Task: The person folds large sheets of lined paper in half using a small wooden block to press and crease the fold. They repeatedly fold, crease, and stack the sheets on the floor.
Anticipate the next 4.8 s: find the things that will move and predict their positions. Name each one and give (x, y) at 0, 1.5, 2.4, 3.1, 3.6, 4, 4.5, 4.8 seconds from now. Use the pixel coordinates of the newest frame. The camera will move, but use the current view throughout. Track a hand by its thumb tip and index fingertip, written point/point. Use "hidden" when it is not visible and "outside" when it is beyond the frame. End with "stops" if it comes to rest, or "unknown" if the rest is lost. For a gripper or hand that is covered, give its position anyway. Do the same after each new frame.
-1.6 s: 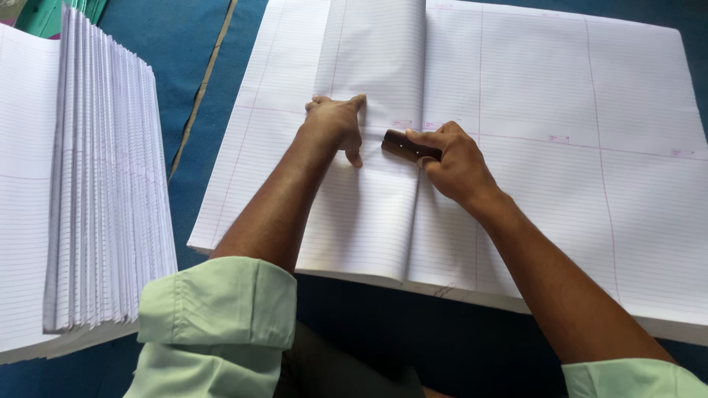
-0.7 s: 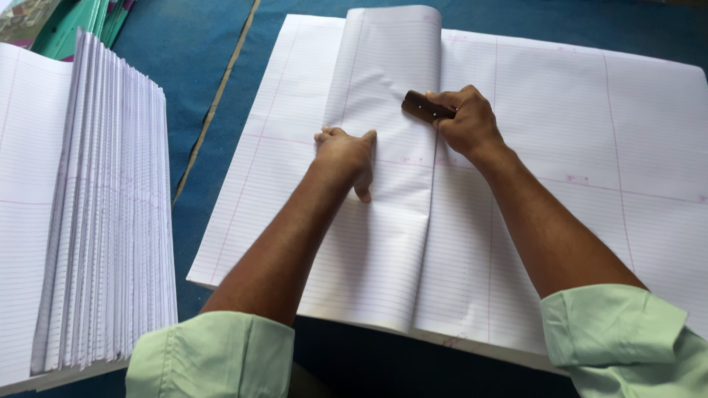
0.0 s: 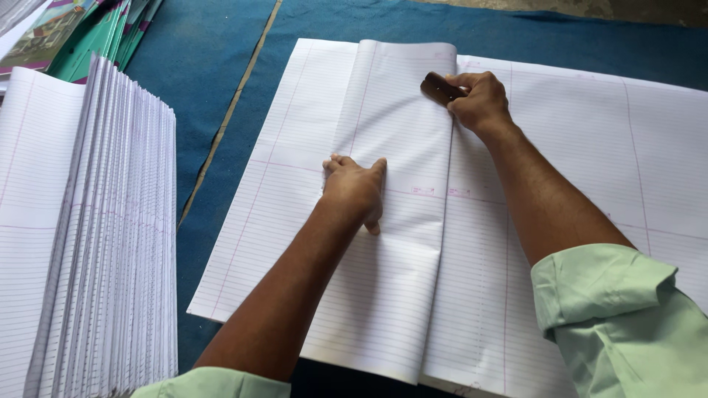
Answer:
small brown wooden block: (444, 92) (452, 83) (440, 155) (430, 211) (432, 243) (431, 273) (430, 308) (428, 339)
left hand: (374, 233)/(382, 156) (367, 224)/(381, 151) (377, 222)/(371, 177) (377, 222)/(360, 165) stops
right hand: (452, 110)/(449, 79) (457, 99)/(455, 70) (447, 173)/(436, 145) (440, 228)/(424, 197) (445, 264)/(425, 231) (443, 292)/(424, 261) (446, 323)/(417, 294) (445, 353)/(419, 327)

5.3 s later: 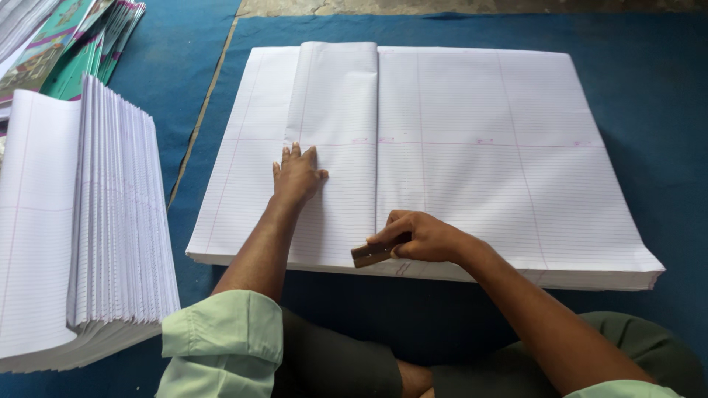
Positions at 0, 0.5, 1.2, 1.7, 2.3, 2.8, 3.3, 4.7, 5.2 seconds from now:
small brown wooden block: (378, 251) (446, 188) (644, 198) hidden hidden hidden hidden hidden hidden
folded bundle of lined sheets: (330, 150) (330, 149) (329, 151) (325, 151) (323, 151) (323, 151) (322, 150) (419, 131) (400, 147)
left hand: (327, 172)/(314, 146) (325, 174)/(326, 174) (379, 191)/(359, 165) (363, 180)/(362, 149) (357, 177)/(360, 149) (363, 177)/(360, 148) (362, 158)/(355, 139) (387, 95)/(392, 82) (357, 147)/(349, 141)
right hand: (393, 256)/(370, 243) (451, 194)/(438, 169) (648, 199)/(654, 179) (623, 233)/(626, 226) (614, 169)/(631, 152) (498, 175)/(519, 141) (484, 181)/(514, 133) (456, 152)/(451, 169) (434, 180)/(443, 177)

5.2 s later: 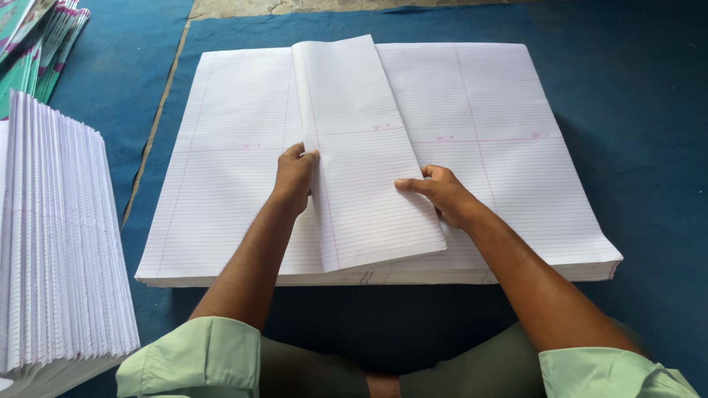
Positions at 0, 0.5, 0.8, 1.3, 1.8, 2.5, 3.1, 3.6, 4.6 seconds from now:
folded bundle of lined sheets: (361, 149) (360, 151) (360, 151) (337, 152) (242, 137) outside outside outside outside
left hand: (316, 151)/(309, 145) (329, 177)/(311, 174) (328, 180)/(313, 171) (304, 184)/(286, 169) (214, 168)/(198, 149) outside outside outside outside
right hand: (395, 182)/(407, 177) (391, 192)/(410, 176) (391, 191)/(409, 174) (374, 195)/(383, 167) (290, 179)/(298, 150) (72, 208)/(89, 168) outside/(25, 234) (32, 287)/(53, 239) (39, 246)/(66, 199)

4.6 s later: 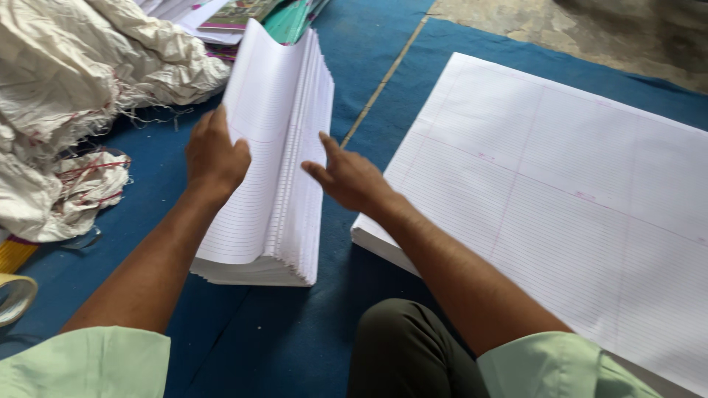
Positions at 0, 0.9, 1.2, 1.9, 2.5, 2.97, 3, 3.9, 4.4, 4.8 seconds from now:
left hand: (242, 140)/(219, 105) (465, 219)/(461, 199) (500, 228)/(502, 224) (628, 291)/(640, 280) outside outside outside outside outside outside
right hand: (306, 165)/(327, 134) (498, 231)/(509, 222) (547, 255)/(559, 243) (699, 316)/outside outside outside outside outside outside outside

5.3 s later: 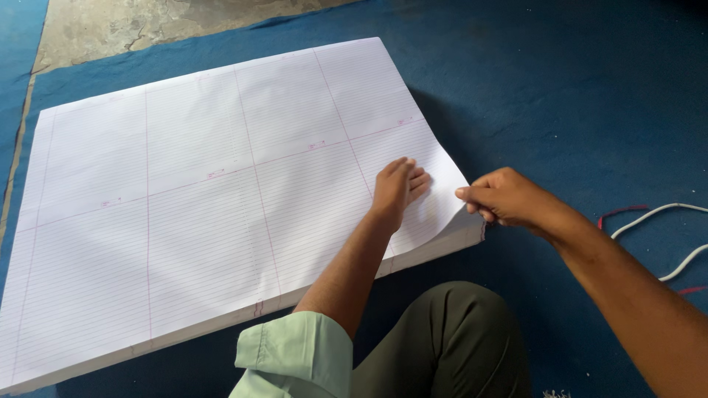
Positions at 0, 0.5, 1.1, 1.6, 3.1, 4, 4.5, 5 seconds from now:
left hand: (410, 163)/(408, 162) (375, 150)/(382, 153) (355, 142)/(373, 145) (345, 135)/(369, 139) (405, 128)/(379, 124) (400, 134)/(387, 120) (394, 137)/(399, 123) (410, 132)/(398, 127)
right hand: (458, 193)/(472, 213) (443, 224)/(469, 234) (458, 238)/(478, 241) (461, 237)/(484, 240) (459, 241)/(480, 244) stops

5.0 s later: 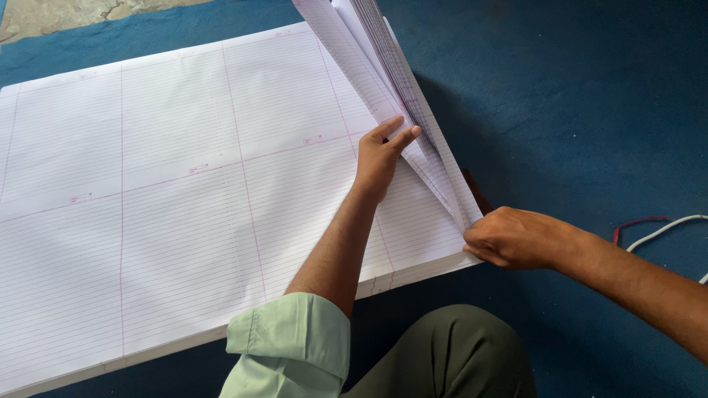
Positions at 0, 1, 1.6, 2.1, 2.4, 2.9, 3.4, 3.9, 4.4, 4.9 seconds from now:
left hand: (417, 128)/(403, 120) (403, 147)/(379, 103) (422, 131)/(403, 120) (420, 132)/(402, 119) (417, 135)/(403, 120) (416, 136)/(406, 119) (410, 133)/(408, 119) (418, 131)/(408, 125) (416, 132)/(412, 142) (411, 127)/(407, 141)
right hand: (466, 251)/(486, 255) (466, 251)/(486, 255) (466, 253)/(485, 255) (467, 252)/(486, 255) (466, 252)/(485, 255) (465, 252)/(484, 255) (466, 252)/(484, 255) (467, 252)/(485, 255) (469, 253)/(487, 256) (452, 203)/(482, 213)

